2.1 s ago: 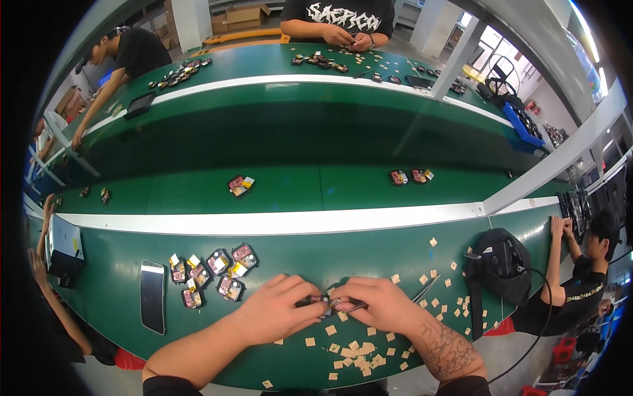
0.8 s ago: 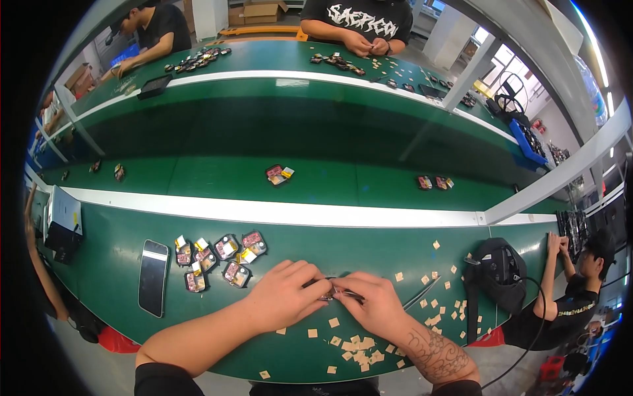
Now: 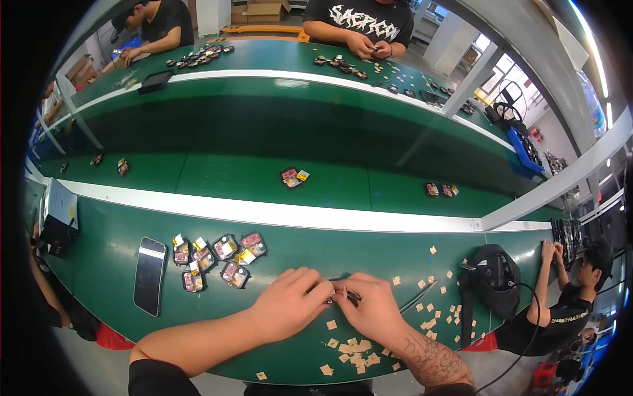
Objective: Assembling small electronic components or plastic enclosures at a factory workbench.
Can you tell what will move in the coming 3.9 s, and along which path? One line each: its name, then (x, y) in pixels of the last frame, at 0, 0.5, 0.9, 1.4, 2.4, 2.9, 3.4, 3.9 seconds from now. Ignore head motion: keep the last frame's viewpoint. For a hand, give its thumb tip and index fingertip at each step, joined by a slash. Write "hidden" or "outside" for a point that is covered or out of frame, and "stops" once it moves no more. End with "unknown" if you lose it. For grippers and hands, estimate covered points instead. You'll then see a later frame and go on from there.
metal tweezers: (350, 296) (357, 292) (349, 286) (352, 288) (347, 284) (335, 255) hidden hidden
small black module with red circuit board: (331, 293) (339, 296) (329, 295) (334, 290) (337, 288) (318, 185) (350, 188) (384, 192)
small black module with red board and yellow tab: (294, 177) (294, 177) (294, 177) (294, 177) (294, 177) (294, 177) (396, 199) hidden
left hand: (324, 309)/(325, 294) (330, 305)/(331, 288) (325, 307)/(327, 293) (322, 307)/(334, 292) (319, 284)/(322, 272) (305, 175)/(300, 166) (344, 188)/(356, 169) (454, 194)/(465, 185)
right hand: (338, 294)/(332, 284) (343, 292)/(343, 293) (337, 288)/(339, 275) (339, 291)/(338, 281) (333, 283)/(333, 272) (343, 260)/(340, 256) (329, 270)/(331, 268) (314, 282)/(312, 278)

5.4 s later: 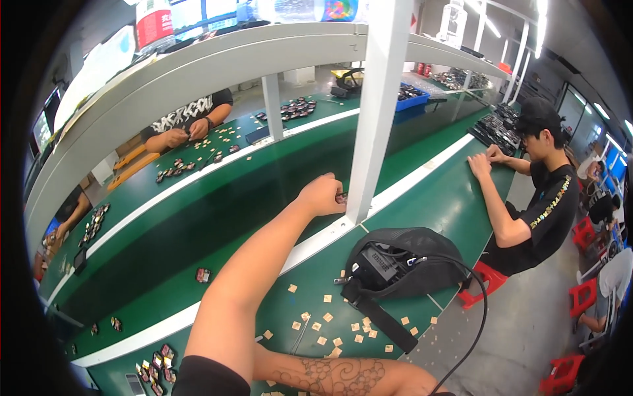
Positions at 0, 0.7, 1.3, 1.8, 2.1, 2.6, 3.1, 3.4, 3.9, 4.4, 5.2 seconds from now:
small black module with red board and yellow tab: (341, 198) (207, 344) (227, 372) (226, 372) (226, 372) (224, 372) (221, 373) (223, 369) (217, 365) (215, 366) (212, 366)
left hand: (339, 208)/(335, 200) (214, 355)/(201, 339) (235, 381)/(222, 366) (238, 381)/(226, 371) (238, 382)/(226, 372) (239, 383)/(225, 369) (239, 381)/(226, 358) (238, 379)/(232, 367) (235, 376)/(227, 369) stops
right hand: (223, 361)/(214, 356) (226, 371)/(219, 366) (247, 366)/(236, 365) (253, 373)/(240, 368) (246, 374)/(238, 368) (247, 369)/(243, 365) (246, 372)/(231, 366) (243, 366)/(236, 360) (242, 363)/(229, 355) (239, 366)/(228, 357) (235, 362)/(228, 356)

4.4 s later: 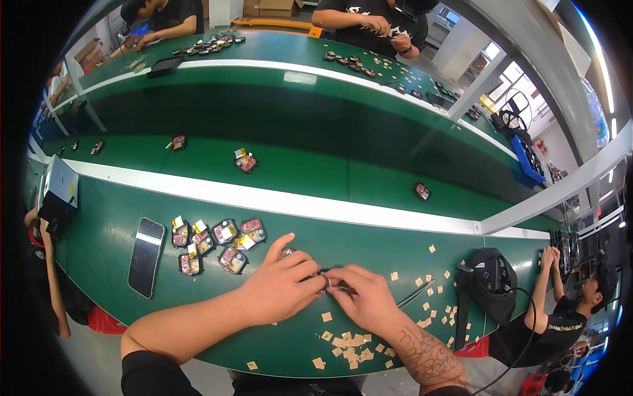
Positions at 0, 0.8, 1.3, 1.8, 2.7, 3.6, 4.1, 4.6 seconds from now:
small black module with red board and yellow tab: (324, 281) (323, 281) (328, 280) (358, 248) (406, 179) stops
small black module with red board and yellow tab: (245, 160) (245, 160) (245, 160) (245, 160) (312, 177) (339, 284) hidden hidden
left hand: (315, 296)/(315, 286) (315, 295)/(319, 283) (312, 291)/(320, 276) (321, 233)/(323, 222) (290, 185)/(303, 154) (322, 291)/(344, 253) (321, 292)/(349, 262) (319, 295)/(349, 262)
right hand: (331, 289)/(328, 274) (330, 284)/(326, 273) (331, 275)/(329, 262) (331, 268)/(340, 250) (330, 259)/(326, 252) (352, 291)/(337, 284) (348, 296)/(338, 276) (350, 297)/(340, 277)

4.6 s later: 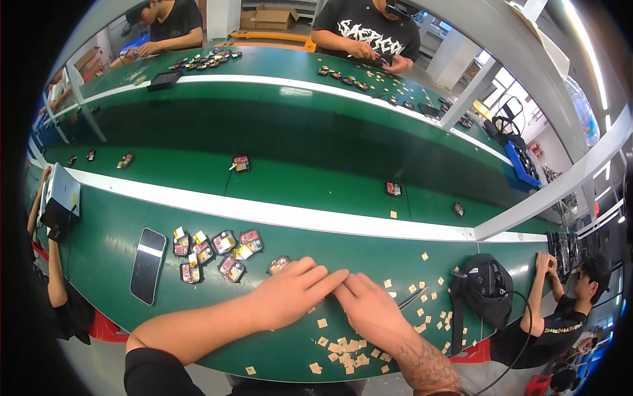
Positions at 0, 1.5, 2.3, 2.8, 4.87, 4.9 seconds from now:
small black module with red board and yellow tab: hidden (324, 286) (326, 285) (325, 289) (413, 194) (413, 194)
small black module with red board and yellow tab: (240, 163) (240, 163) (240, 163) (240, 163) (315, 159) (313, 158)
left hand: (315, 302)/(343, 270) (313, 301)/(321, 291) (309, 306)/(318, 292) (313, 302)/(319, 288) (321, 181)/(323, 168) (322, 181)/(325, 168)
right hand: (345, 304)/(335, 284) (340, 293)/(332, 281) (336, 294)/(331, 282) (331, 292)/(328, 280) (355, 259)/(356, 262) (355, 259)/(356, 263)

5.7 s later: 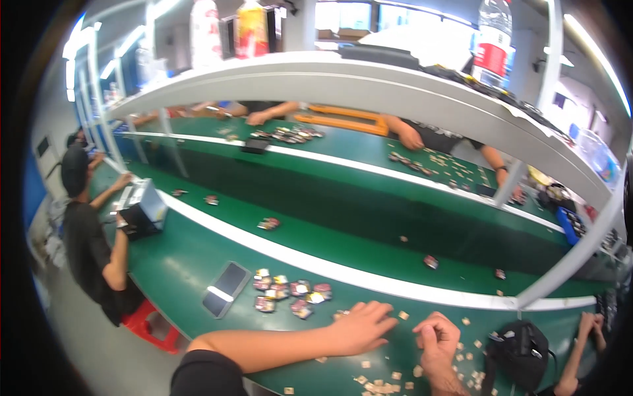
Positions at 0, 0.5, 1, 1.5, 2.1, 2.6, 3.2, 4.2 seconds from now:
small black module with red board and yellow tab: (385, 281) (386, 319) (387, 322) (387, 322) (384, 325) (389, 320) (381, 324) (388, 322)
left hand: (382, 342)/(395, 321) (374, 340)/(388, 316) (375, 344)/(389, 319) (374, 344)/(388, 319) (374, 345)/(387, 320) (369, 338)/(389, 310) (363, 338)/(383, 312) (371, 340)/(388, 314)

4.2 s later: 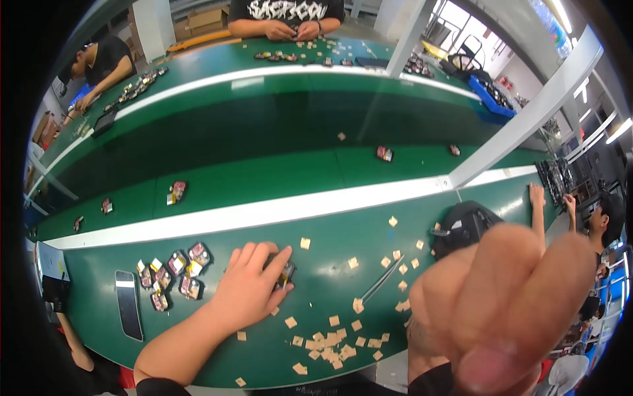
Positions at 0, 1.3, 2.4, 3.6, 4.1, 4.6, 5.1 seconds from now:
metal tweezers: hidden (515, 272) (550, 271) (418, 357) (424, 262) (339, 271) hidden
small black module with red board and yellow tab: (283, 273) (286, 275) (282, 275) (285, 275) (282, 275) (290, 268) (294, 264)
right hand: (469, 360)/(456, 334) (440, 265)/(428, 159) (523, 274)/(491, 127) (603, 272)/(593, 191) (367, 283)/(360, 169) (329, 273)/(308, 257) (325, 276)/(307, 254)

